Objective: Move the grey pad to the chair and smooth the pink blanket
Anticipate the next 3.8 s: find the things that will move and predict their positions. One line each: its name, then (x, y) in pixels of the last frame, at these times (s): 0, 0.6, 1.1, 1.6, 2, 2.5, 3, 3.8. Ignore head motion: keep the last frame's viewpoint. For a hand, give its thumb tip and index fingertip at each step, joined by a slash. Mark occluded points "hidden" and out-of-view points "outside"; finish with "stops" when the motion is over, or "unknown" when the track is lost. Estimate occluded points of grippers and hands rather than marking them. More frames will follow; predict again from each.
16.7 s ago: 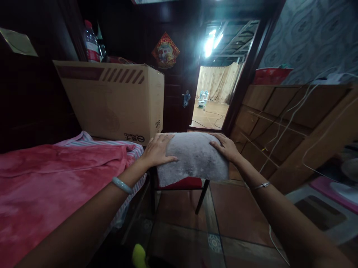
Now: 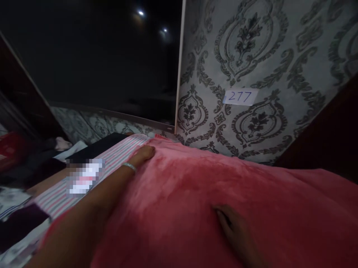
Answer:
pink fleece blanket: (218, 205) (219, 229) (225, 237) (229, 241) (225, 243) (224, 244) (214, 221) (215, 206)
right hand: (219, 212)/(211, 209) (218, 217)/(211, 207) (226, 244)/(218, 229) (226, 243)/(218, 227) (226, 242)/(218, 226) (223, 238)/(214, 224) (259, 258)/(246, 237) outside

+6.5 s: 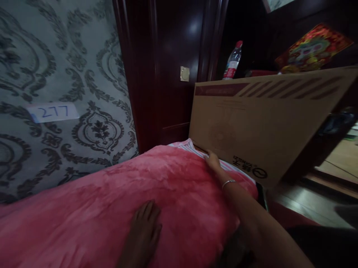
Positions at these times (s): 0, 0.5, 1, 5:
pink fleece blanket: (106, 220) (103, 219) (102, 229) outside
right hand: (206, 156)/(206, 151) (172, 169)/(169, 170) (176, 168)/(179, 156) outside

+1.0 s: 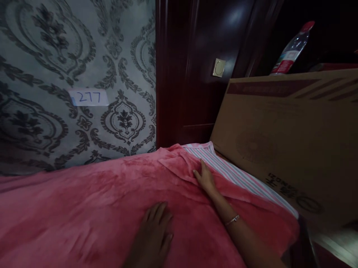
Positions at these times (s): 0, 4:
pink fleece blanket: (115, 216) outside
right hand: (194, 170)/(198, 159) outside

